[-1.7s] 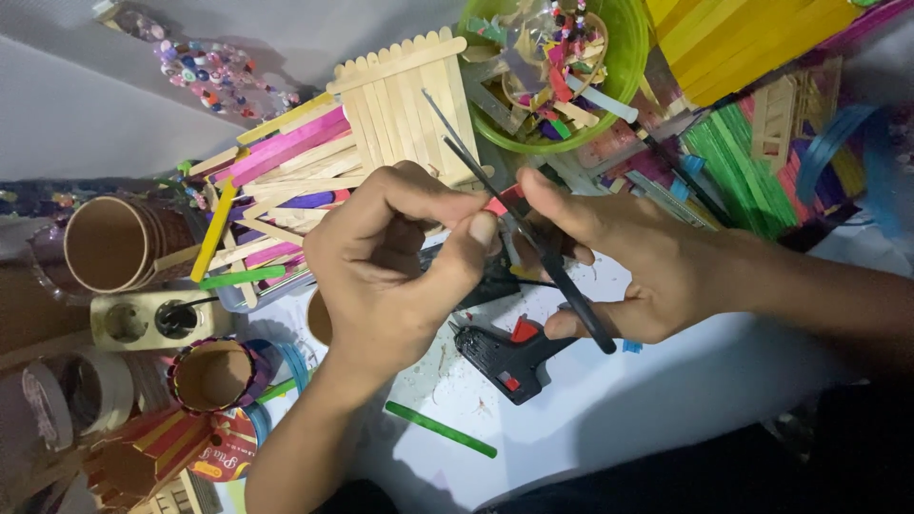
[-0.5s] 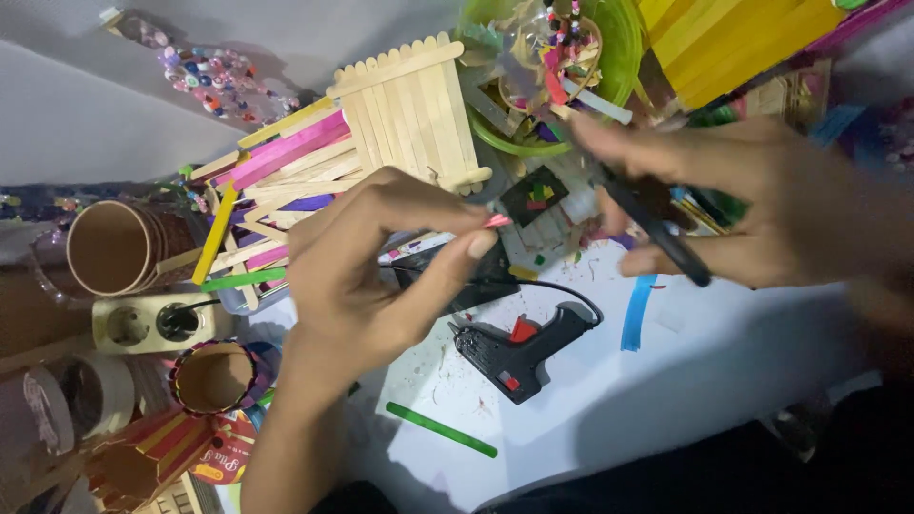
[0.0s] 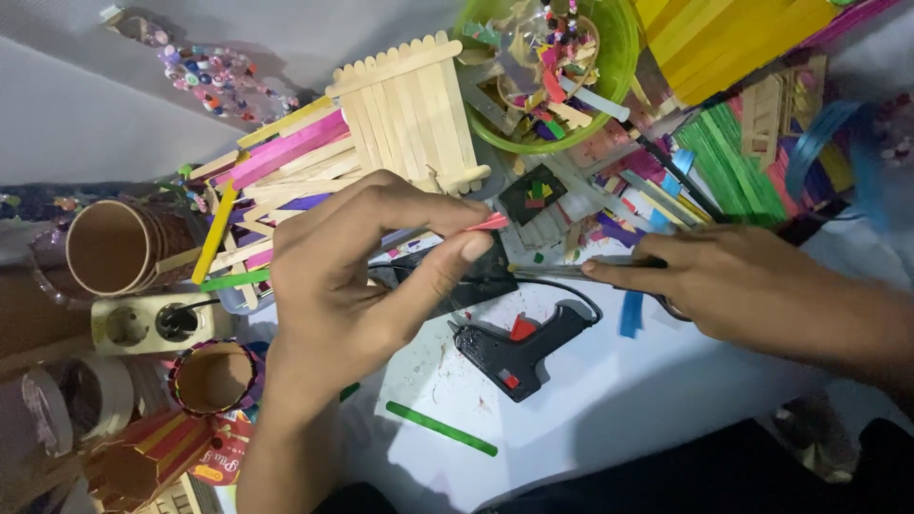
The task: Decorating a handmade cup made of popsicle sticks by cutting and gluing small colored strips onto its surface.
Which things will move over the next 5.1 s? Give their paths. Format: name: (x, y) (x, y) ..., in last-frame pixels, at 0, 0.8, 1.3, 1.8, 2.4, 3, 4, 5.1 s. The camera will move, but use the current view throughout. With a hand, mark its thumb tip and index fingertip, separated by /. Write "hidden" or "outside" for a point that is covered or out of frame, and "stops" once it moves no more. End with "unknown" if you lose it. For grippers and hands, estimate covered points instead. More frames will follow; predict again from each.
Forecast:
black-handled scissors: (607, 267) (592, 271) (588, 260) stops
short red stick piece: (490, 223) (520, 238) (514, 232) hidden hidden hidden hidden hidden
short red stick piece: hidden hidden (523, 230) hidden hidden hidden hidden (537, 188)
left hand: (483, 237)/(474, 216) (506, 244)/(518, 225) (515, 250)/(509, 227) (466, 298)/(465, 289) (461, 285)/(454, 287) (460, 278)/(447, 286) (466, 279)/(453, 288) (464, 290)/(452, 284)
right hand: (684, 285)/(588, 270) (606, 315)/(580, 271) (531, 251)/(540, 217) (519, 243)/(511, 239) (496, 250)/(508, 254) (494, 248)/(499, 260) (499, 263)/(496, 268) (542, 194)/(543, 178)

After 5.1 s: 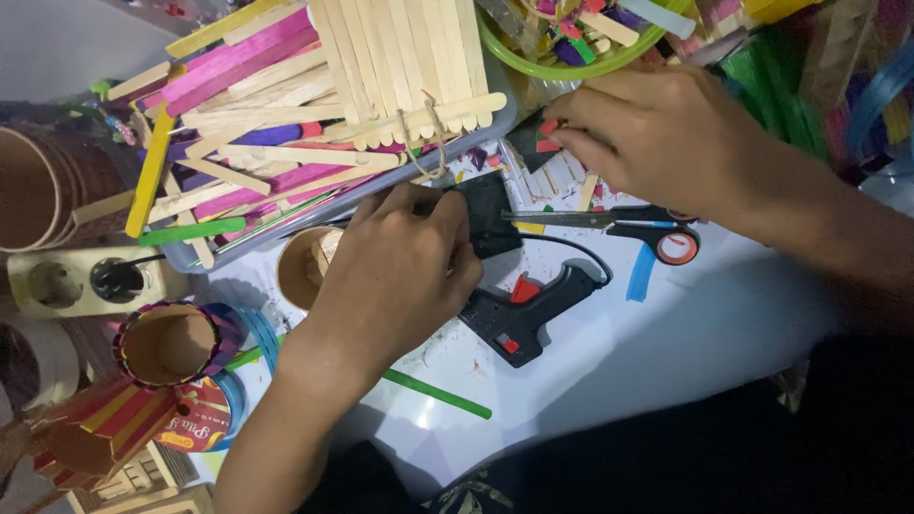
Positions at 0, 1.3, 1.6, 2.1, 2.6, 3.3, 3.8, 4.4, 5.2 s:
short red stick piece: hidden hidden hidden hidden (500, 201) (550, 183) (572, 155) (588, 168) (595, 184)
short yellow stick piece: (530, 227) hidden hidden hidden (637, 183) (552, 167) (569, 164) (596, 159) (599, 180)
left hand: (461, 248)/(447, 240) (459, 242)/(449, 230) (458, 238)/(446, 230) (460, 244)/(449, 237) (490, 216)/(485, 192) (528, 185)/(529, 180) (570, 171)/(548, 147) (578, 190)/(573, 168) (588, 211)/(578, 192)
right hand: (555, 135)/(558, 115) (573, 210)/(535, 220) (567, 214)/(538, 222) (549, 229)/(556, 222) (655, 186)/(607, 180) (550, 184)/(543, 144) (555, 184)/(545, 147) (597, 159)/(592, 135) (609, 183)/(600, 154)

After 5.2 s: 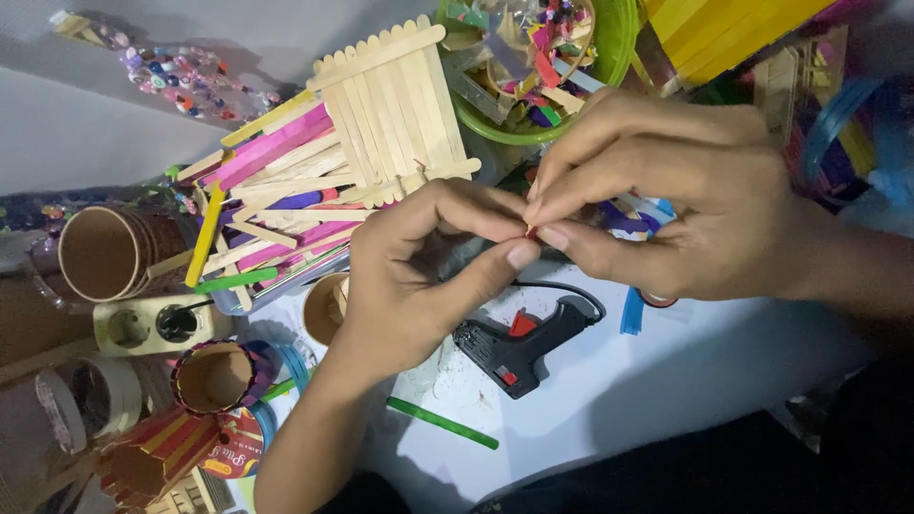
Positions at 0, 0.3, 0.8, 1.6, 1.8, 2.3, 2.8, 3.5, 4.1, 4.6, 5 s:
short red stick piece: (531, 231) (530, 230) (528, 228) (528, 226) (527, 222) (525, 219) (528, 226) (540, 253) stops
short yellow stick piece: (528, 228) (525, 226) (521, 222) (521, 223) (520, 219) (518, 216) (520, 222) (533, 250) (538, 251) (536, 247) (543, 245)
left hand: (530, 252)/(520, 238) (523, 244)/(512, 231) (518, 241)/(514, 226) (521, 244)/(513, 226) (518, 241)/(510, 223) (517, 237)/(509, 219) (516, 242)/(514, 230) (527, 267)/(519, 252) (528, 270)/(520, 254) (530, 258)/(523, 246) (529, 251)/(534, 236)
right hand: (541, 230)/(532, 208) (524, 250)/(517, 220) (528, 247)/(524, 207) (521, 235)/(527, 194) (523, 232)/(523, 188) (524, 228)/(520, 190) (529, 235)/(521, 203) (537, 266)/(532, 226) (543, 270)/(526, 229) (548, 260)/(544, 228) (550, 256)/(546, 233)

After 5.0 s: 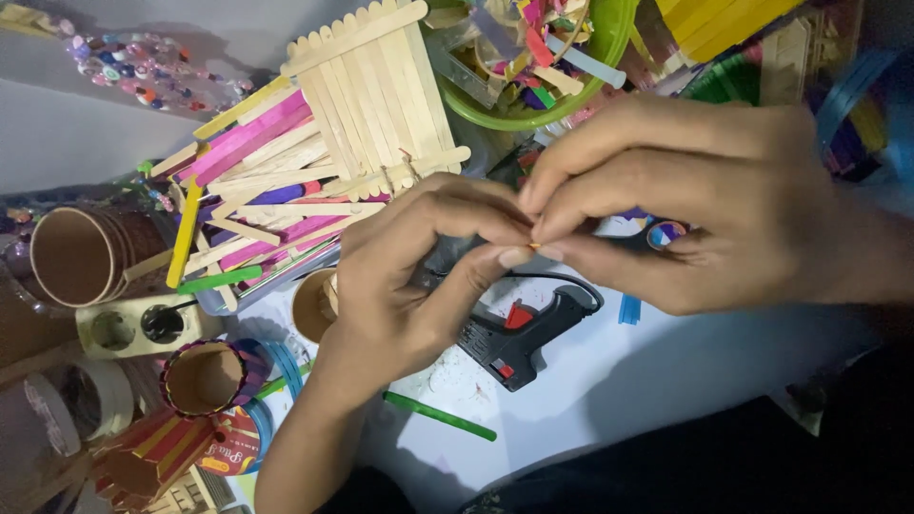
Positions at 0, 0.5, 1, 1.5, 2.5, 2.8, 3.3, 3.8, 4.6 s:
short red stick piece: (534, 247) (542, 240) (530, 236) (532, 232) (546, 266) (555, 264) (573, 306) (564, 276) (558, 257)
short yellow stick piece: (534, 244) (540, 238) (528, 233) (530, 228) (564, 255) (570, 258) (584, 295) (576, 267) (571, 249)
left hand: (519, 252)/(524, 235) (531, 256)/(520, 229) (516, 251)/(510, 227) (521, 237)/(511, 235) (529, 274)/(531, 249) (524, 285)/(534, 269) (519, 318)/(560, 313) (508, 282)/(545, 286) (545, 301)/(542, 262)
right hand: (542, 254)/(538, 230) (542, 246)/(570, 225) (527, 248)/(540, 202) (532, 236)/(550, 209) (556, 277)/(553, 218) (564, 286)/(562, 226) (571, 319)/(567, 273) (575, 304)/(563, 225) (564, 282)/(569, 209)

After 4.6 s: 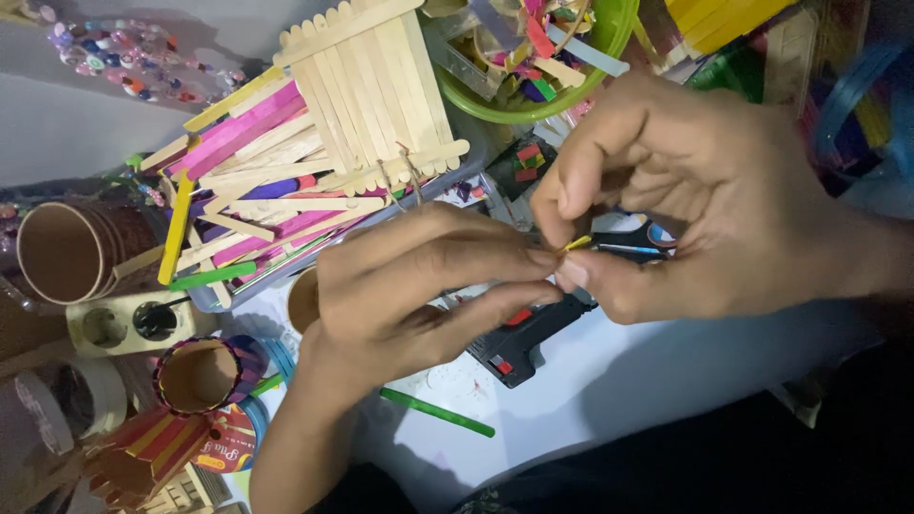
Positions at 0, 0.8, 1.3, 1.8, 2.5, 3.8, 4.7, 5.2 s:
black-handled scissors: (606, 243) (606, 243) (606, 243) (606, 243) (606, 243) (515, 232) (506, 226) (509, 228)
short red stick piece: (561, 254) (543, 251) (547, 235) (524, 256) (478, 235) (427, 226) (444, 200) (447, 200)
short yellow stick piece: (574, 246) (554, 241) (563, 226) (540, 247) (487, 225) (440, 206) (454, 186) (458, 186)
left hand: (548, 299)/(545, 259) (530, 271)/(526, 247) (543, 276)/(527, 242) (524, 267)/(521, 256) (469, 246)/(470, 257) (421, 231)/(427, 247) (442, 210)/(437, 230) (444, 212)/(439, 232)
right hand: (566, 279)/(572, 204) (566, 269)/(556, 201) (558, 253)/(568, 193) (539, 247)/(533, 215) (673, 256)/(620, 210) (585, 351)/(500, 157) (564, 329)/(484, 151) (569, 331)/(486, 151)

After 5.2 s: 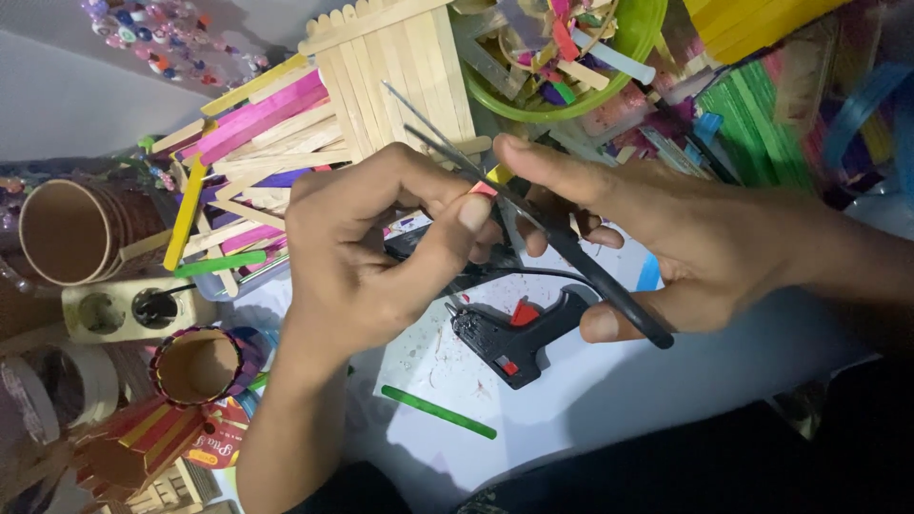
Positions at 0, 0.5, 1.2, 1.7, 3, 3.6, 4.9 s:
black-handled scissors: (540, 221) (539, 217) (533, 214) (527, 208) (588, 145) (676, 242) (591, 248)
short red stick piece: (483, 190) (483, 187) (483, 185) (482, 187) (504, 206) (434, 172) (506, 239)
short yellow stick piece: (494, 177) (497, 174) (495, 172) (496, 174) (503, 204) (418, 174) (553, 193)
left hand: (480, 201)/(471, 222) (482, 199)/(473, 220) (484, 198)/(475, 219) (481, 196)/(469, 223) (505, 220)/(497, 203) (430, 179)/(418, 192) (497, 247)/(524, 228)
right hand: (589, 329)/(515, 147) (586, 323)/(514, 147) (580, 322)/(523, 150) (566, 317)/(518, 151) (598, 273)/(586, 88) (707, 309)/(603, 202) (568, 192)/(566, 165)

